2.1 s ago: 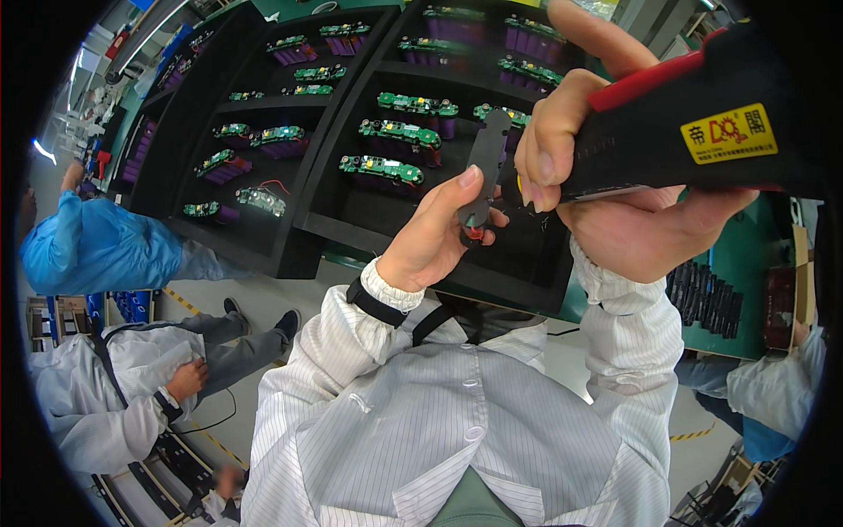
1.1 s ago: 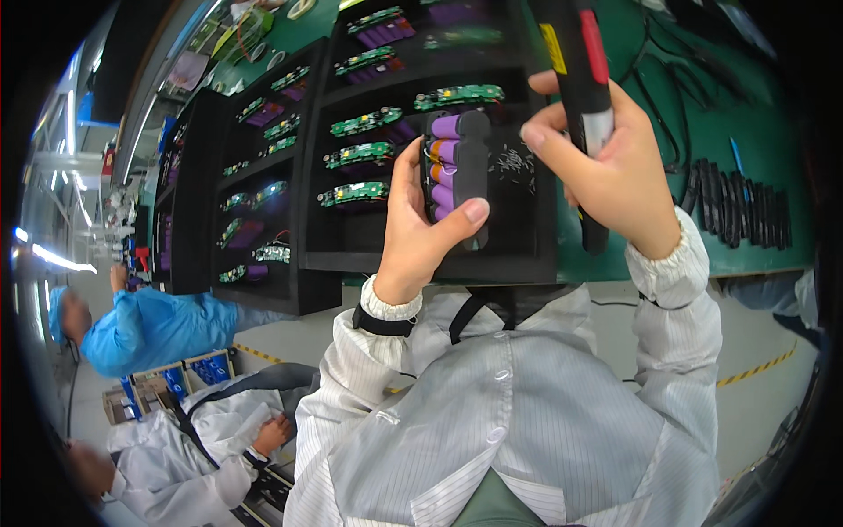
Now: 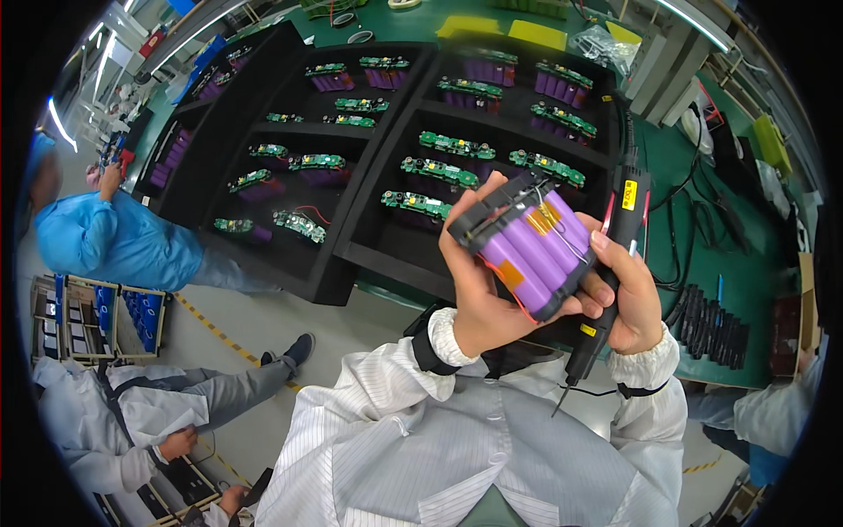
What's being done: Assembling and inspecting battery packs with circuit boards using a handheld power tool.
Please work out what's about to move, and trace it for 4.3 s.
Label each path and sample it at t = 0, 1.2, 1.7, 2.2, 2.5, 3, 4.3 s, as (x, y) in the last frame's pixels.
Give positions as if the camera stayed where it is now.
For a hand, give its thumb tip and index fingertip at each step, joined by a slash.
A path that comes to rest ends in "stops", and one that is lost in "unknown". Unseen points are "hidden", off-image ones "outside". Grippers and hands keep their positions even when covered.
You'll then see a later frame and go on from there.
black and red electric screwdriver: (615, 257) (690, 196) (692, 179) (694, 176) (703, 181) (644, 194) (639, 235)
purple battery pack with circuit board: (529, 248) (534, 251) (532, 249) (530, 249) (532, 250) (529, 248) (559, 261)
black plastic battery cover: (493, 207) hidden hidden hidden hidden hidden (534, 230)
left hand: (578, 324)/(474, 195) (538, 218)/(554, 244) (530, 214)/(554, 240) (529, 211)/(555, 239) (531, 213)/(555, 239) (530, 212)/(547, 228) (581, 308)/(542, 210)
right hand: (600, 231)/(575, 221) (793, 260)/(626, 96) (729, 179)/(625, 149) (778, 215)/(621, 104) (792, 261)/(635, 87) (610, 222)/(616, 181) (589, 274)/(607, 219)

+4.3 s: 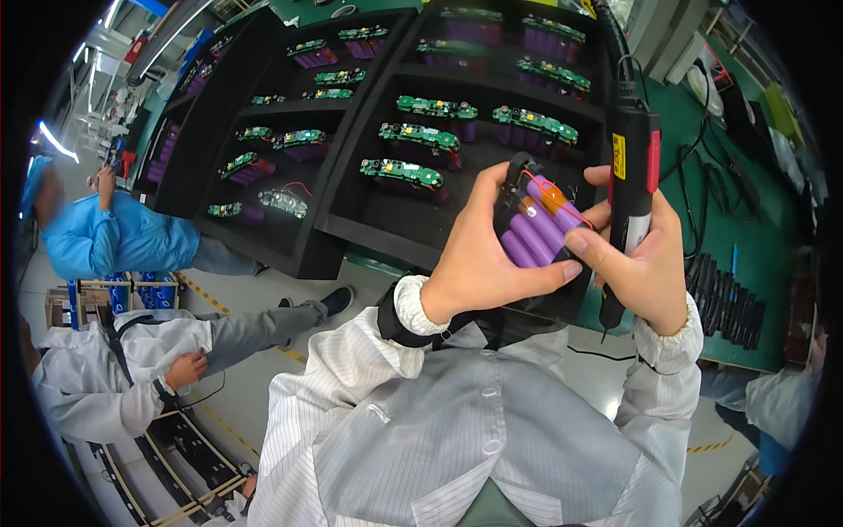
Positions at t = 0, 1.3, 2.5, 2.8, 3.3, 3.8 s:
black and red electric screwdriver: (631, 191) (757, 211) (693, 175) (701, 175) (713, 151) (583, 158)
purple battery pack with circuit board: (540, 221) (527, 274) (523, 268) (523, 263) (524, 258) (515, 254)
left hand: (567, 274)/(522, 167) (541, 272)/(565, 260) (533, 254)/(553, 260) (530, 246)/(553, 258) (526, 246)/(552, 251) (528, 253)/(549, 223)

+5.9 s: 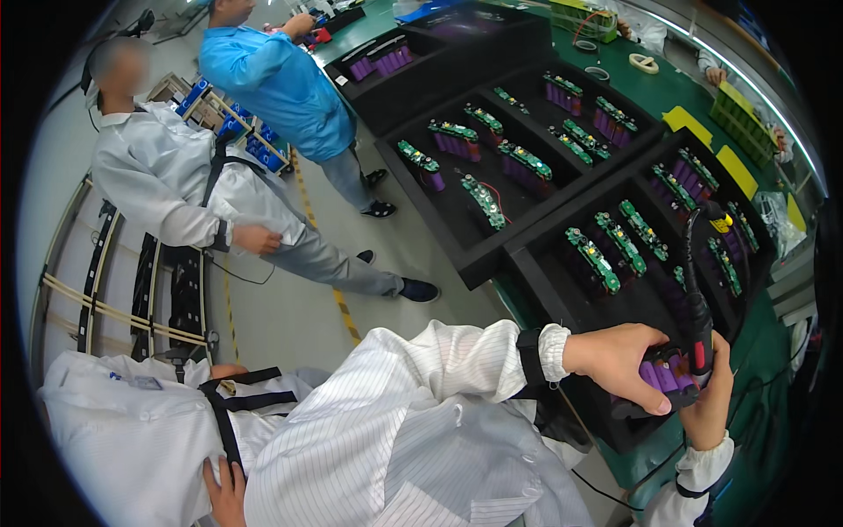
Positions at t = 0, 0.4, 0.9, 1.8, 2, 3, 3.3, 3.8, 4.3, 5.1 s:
black and red electric screwdriver: (698, 332) (697, 348) (704, 332) (722, 349) (780, 403) hidden hidden hidden hidden (725, 362)
purple battery pack with circuit board: (666, 379) (661, 386) (647, 366) (636, 344) (636, 359) (645, 365) (656, 358) (653, 360) (647, 358) (614, 339)
black plastic battery cover: hidden hidden (650, 331) (629, 311) (640, 319) (657, 324) (666, 323) (660, 349) (723, 335) (677, 491)
left hand: (656, 410)/(660, 354) (642, 416)/(663, 343) (628, 404)/(663, 320) (624, 383)/(649, 288) (616, 399)/(658, 302) (625, 397)/(667, 305) (629, 397)/(647, 267) (630, 358)/(643, 338) (619, 356)/(634, 336) (594, 344)/(608, 319)
right hand: (679, 373)/(700, 333) (674, 373)/(702, 334) (683, 364)/(706, 332) (709, 356)/(726, 347) (766, 376)/(777, 379) (646, 376)/(662, 349) (661, 374)/(670, 355) (663, 388)/(718, 340) (710, 374)/(728, 352) (664, 504)/(669, 499)

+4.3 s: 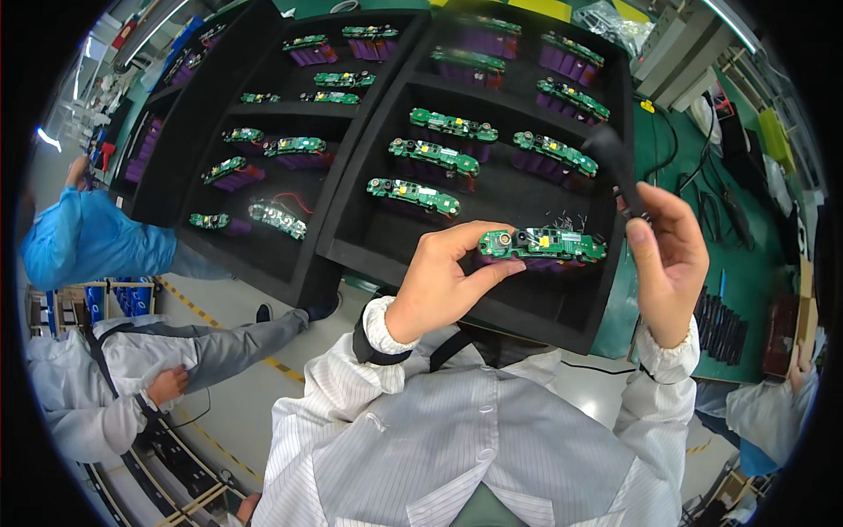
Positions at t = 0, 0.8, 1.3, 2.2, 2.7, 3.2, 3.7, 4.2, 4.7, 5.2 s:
purple battery pack with circuit board: (543, 249) (493, 252) (538, 287) (511, 283) (516, 322) (514, 305) (523, 296) (459, 280) (441, 274) (442, 271)
black plastic battery cover: (616, 174) (676, 318) (667, 326) (661, 322) hidden hidden hidden (665, 313) stops
small black plastic piece: hidden hidden hidden hidden hidden hidden hidden (678, 343) (656, 335) (656, 335)
left hand: (510, 267)/(511, 237) (475, 273)/(472, 239) (498, 292)/(518, 256) (482, 290)/(501, 257) (499, 310)/(512, 282) (494, 301)/(502, 269) (489, 294)/(505, 262) (453, 271)/(455, 246) (430, 269)/(428, 239) (433, 274)/(425, 236)
right hand: (629, 225)/(636, 188) (673, 338)/(675, 328) (670, 346)/(672, 335) (648, 338)/(667, 333) (597, 254)/(592, 238) (488, 184)/(484, 177) (603, 206)/(600, 196) (676, 350)/(681, 341) (662, 344)/(661, 335) (662, 342)/(661, 334)

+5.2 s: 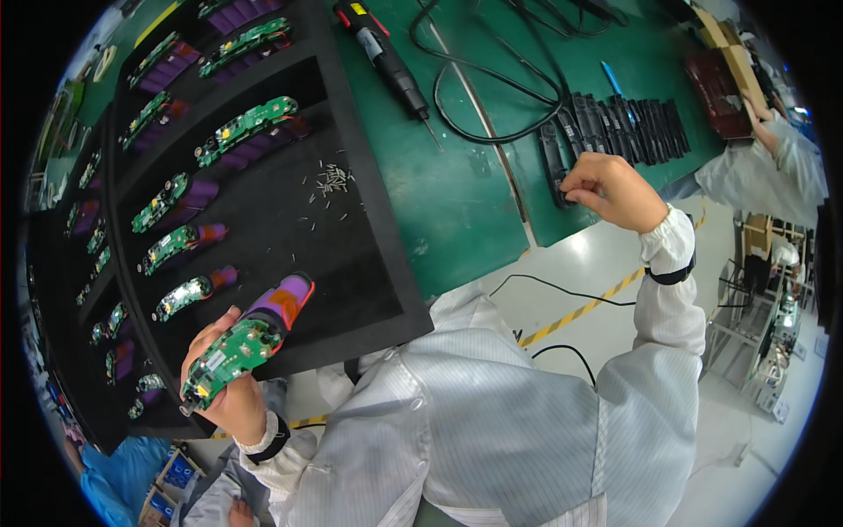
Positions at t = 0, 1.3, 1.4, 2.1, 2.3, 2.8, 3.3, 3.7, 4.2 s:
purple battery pack with circuit board: (246, 345) (323, 220) (313, 211) (301, 201) (285, 212) (313, 205) (319, 213) (330, 217) (259, 301)
left hand: (238, 359)/(210, 331) (278, 336)/(242, 300) (278, 333)/(243, 299) (280, 308)/(253, 271) (253, 330)/(226, 294) (274, 319)/(240, 283) (276, 321)/(242, 289) (289, 327)/(255, 291) (240, 363)/(204, 341)
right hand: (575, 197)/(568, 188) (577, 157)/(576, 154) (585, 157)/(583, 156) (569, 163)/(568, 158) (612, 161)/(612, 154) (572, 168)/(577, 160) (588, 170)/(593, 165) (399, 279)/(374, 254) (276, 320)/(228, 311)

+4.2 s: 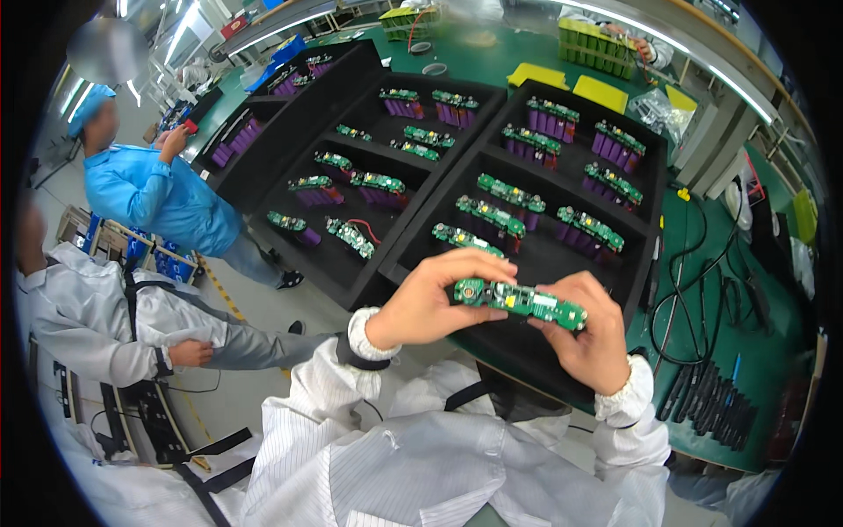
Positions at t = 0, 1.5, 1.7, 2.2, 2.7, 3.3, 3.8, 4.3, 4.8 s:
purple battery pack with circuit board: (519, 303) (372, 100) (379, 111) (379, 123) (372, 119) stops
left hand: (496, 314)/(512, 283) (366, 107)/(367, 92) (373, 116)/(378, 102) (366, 125)/(379, 106) (309, 153)/(305, 134) (310, 204)/(306, 206) (306, 203)/(303, 205) (297, 205)/(296, 207) (291, 206)/(293, 209)
right hand: (541, 321)/(543, 290) (557, 345)/(559, 329) (559, 343)/(560, 328) (556, 342)/(557, 330) (552, 341)/(552, 329) (544, 345)/(546, 333) (544, 350)/(545, 337) (532, 345)/(532, 329) (532, 344)/(533, 333)

